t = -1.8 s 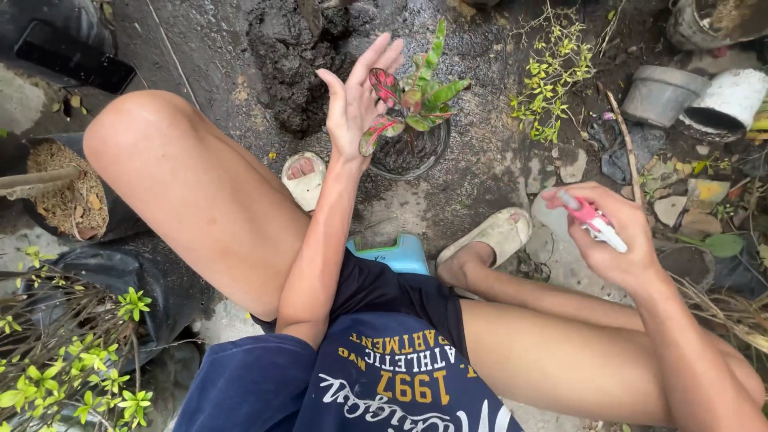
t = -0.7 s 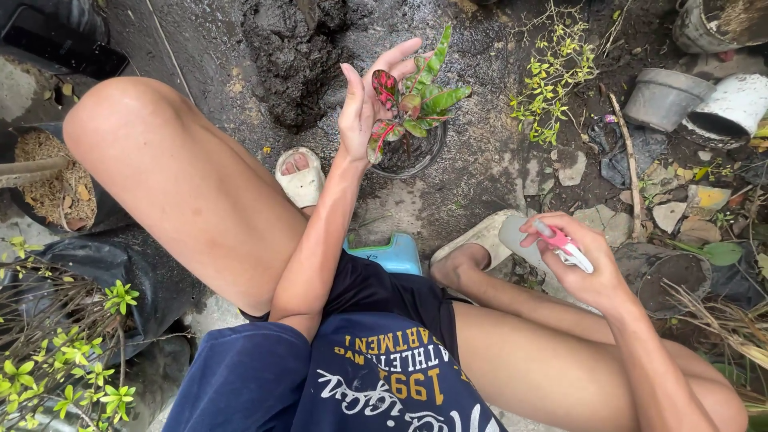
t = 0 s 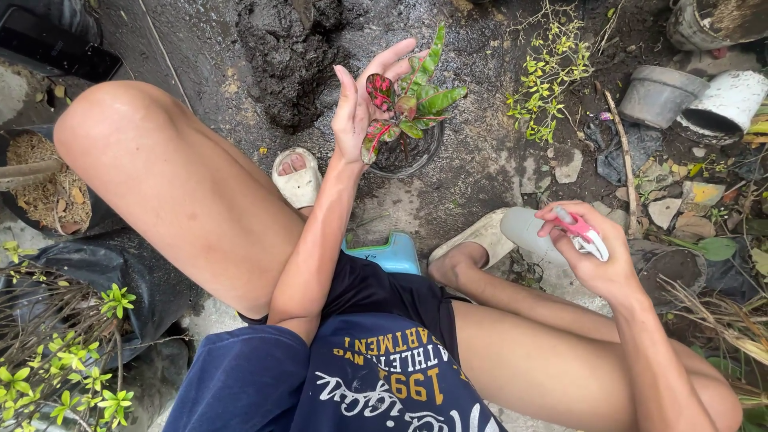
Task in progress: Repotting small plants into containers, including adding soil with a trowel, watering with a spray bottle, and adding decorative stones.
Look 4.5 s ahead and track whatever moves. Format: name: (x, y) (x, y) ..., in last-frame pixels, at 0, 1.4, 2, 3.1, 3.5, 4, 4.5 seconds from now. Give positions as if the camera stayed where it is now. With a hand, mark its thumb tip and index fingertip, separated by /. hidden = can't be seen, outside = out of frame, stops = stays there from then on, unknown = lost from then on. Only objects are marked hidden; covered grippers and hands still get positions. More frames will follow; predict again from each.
spray bottle with pink trigger: (546, 233) (555, 225) (549, 230) (548, 225) (550, 223) (558, 224) (559, 224)
right hand: (553, 230)/(546, 217) (563, 232)/(556, 209) (559, 239)/(546, 218) (555, 233)/(547, 219) (557, 236)/(546, 215) (563, 228)/(557, 206) (564, 221)/(559, 191)

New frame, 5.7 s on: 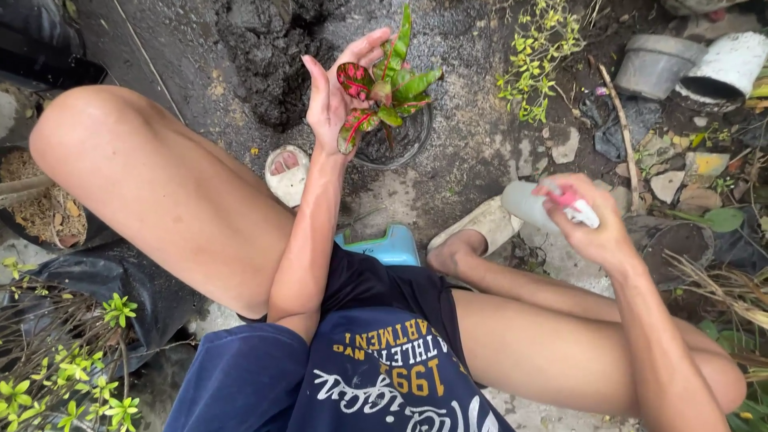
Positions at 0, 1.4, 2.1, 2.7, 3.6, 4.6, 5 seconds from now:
spray bottle with pink trigger: (540, 204) (537, 200) (535, 198) (567, 190) (553, 203) (544, 141) (540, 142)
left hand: (309, 60)/(385, 36) (303, 57)/(383, 39) (341, 53)/(387, 43) (406, 187)/(423, 195) (459, 213)/(444, 210) (456, 196)/(445, 196) (447, 168)/(463, 164)
right hand: (548, 205)/(542, 185) (542, 203)/(536, 183) (537, 202)/(533, 181) (583, 185)/(616, 151) (567, 211)/(573, 197) (575, 153)/(586, 128) (469, 167)/(484, 136)

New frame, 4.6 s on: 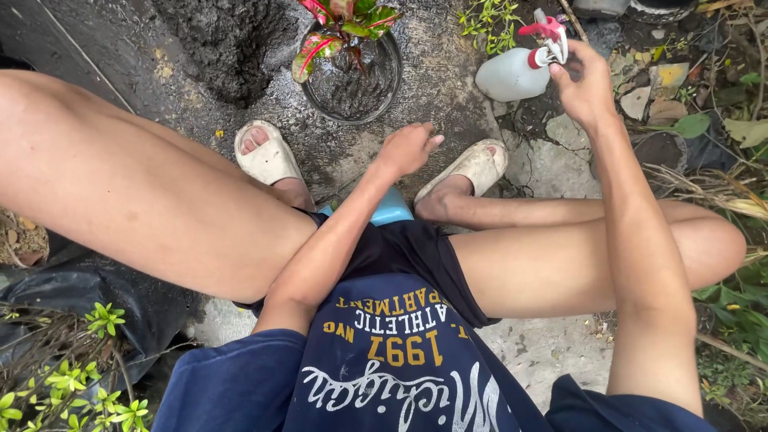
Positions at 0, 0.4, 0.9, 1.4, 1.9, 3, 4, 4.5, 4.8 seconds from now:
black pot with red and green croton plant: (350, 74) (350, 74) (350, 74) (350, 74) (353, 73) (360, 82) outside outside outside
left hand: (442, 136)/(431, 140) (432, 96)/(445, 98) (404, 168)/(389, 176) (280, 71)/(281, 69) (292, 69)/(297, 73) (316, 93)/(314, 97) outside outside outside
right hand: (557, 65)/(564, 36) (455, 89)/(465, 54) (424, 96)/(436, 81) (416, 54)/(411, 63) (408, 45)/(401, 53) (406, 86)/(416, 97) outside outside outside

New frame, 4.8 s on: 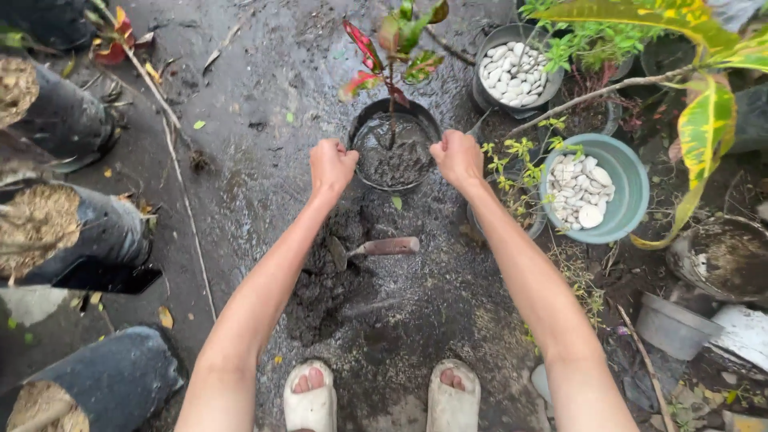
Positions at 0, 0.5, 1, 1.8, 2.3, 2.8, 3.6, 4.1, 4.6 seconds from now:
black pot with red and green croton plant: (395, 144) (388, 161) (388, 161) (388, 161) (388, 161) (388, 161) (388, 161) (388, 161) hidden
gray pot with small yellow-green plant: (509, 212) (509, 212) (509, 212) (501, 212) (484, 259) (417, 315) stops
teal basin of white stones: (594, 188) (594, 188) (594, 188) (594, 188) (594, 188) (594, 188) (594, 188) (594, 188) (571, 218)
left hand: (349, 160)/(347, 165) (343, 150)/(340, 151) (468, 244)/(466, 222) (456, 309)/(457, 294) (433, 306)/(428, 294) (390, 367)/(367, 362) (438, 383)/(433, 362) (519, 367)/(532, 348) (506, 383)/(515, 375)
right hand: (439, 151)/(446, 161) (437, 145)/(441, 157) (483, 274)/(492, 240) (513, 240)/(497, 248) (484, 291)/(471, 295) (501, 310)/(500, 312) (509, 320)/(489, 302) (687, 338)/(712, 328) (576, 240)/(560, 223)

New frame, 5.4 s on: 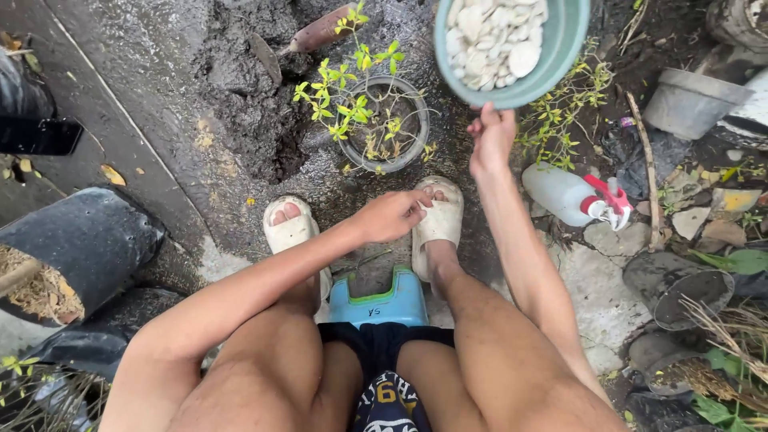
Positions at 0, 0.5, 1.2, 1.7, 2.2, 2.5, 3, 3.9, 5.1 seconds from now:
teal basin of white stones: (511, 34) (478, 72) stops
small white stone: hidden hidden hidden hidden (465, 86) (451, 110) (422, 116) (378, 125) (378, 125)
left hand: (424, 214)/(431, 207) (416, 209)/(423, 202) (397, 225)/(403, 210) (385, 169)/(367, 104) (343, 165)/(368, 144) (337, 162)/(343, 163) (353, 164)/(357, 138) (347, 161)/(357, 126) (342, 148)/(340, 138)
right hand: (489, 101)/(487, 100) (459, 164)/(454, 158) (448, 118)/(454, 99) (456, 94)/(455, 49) (461, 85)/(459, 70) (441, 110)/(448, 105) (394, 125)/(388, 117) (408, 125)/(388, 122) (470, 94)/(462, 84)

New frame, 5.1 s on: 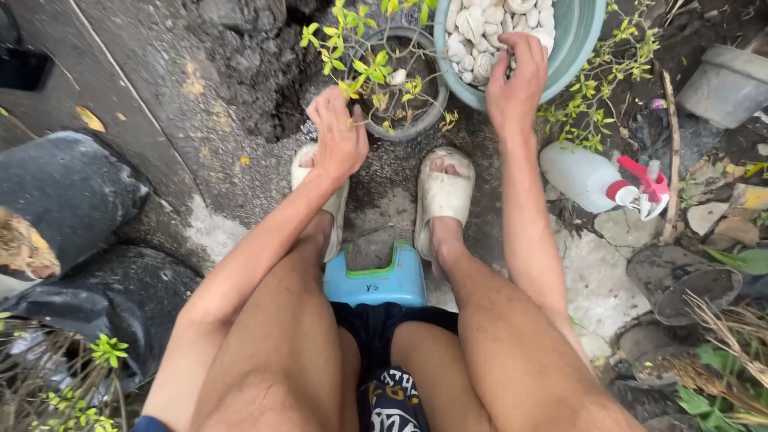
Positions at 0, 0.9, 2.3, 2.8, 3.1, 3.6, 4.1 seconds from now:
small white stone: hidden (492, 39) (410, 89) hidden hidden hidden hidden
left hand: (355, 106)/(353, 94) (357, 124)/(368, 110) (355, 116)/(362, 98) (355, 114)/(365, 103) (356, 113)/(363, 105) (356, 111)/(365, 99) (358, 117)/(368, 110)
right hand: (502, 55)/(495, 42) (488, 46)/(493, 26) (436, 102)/(414, 78) (436, 104)/(415, 75) (422, 104)/(414, 76) (451, 89)/(449, 85) (506, 42)/(511, 30)

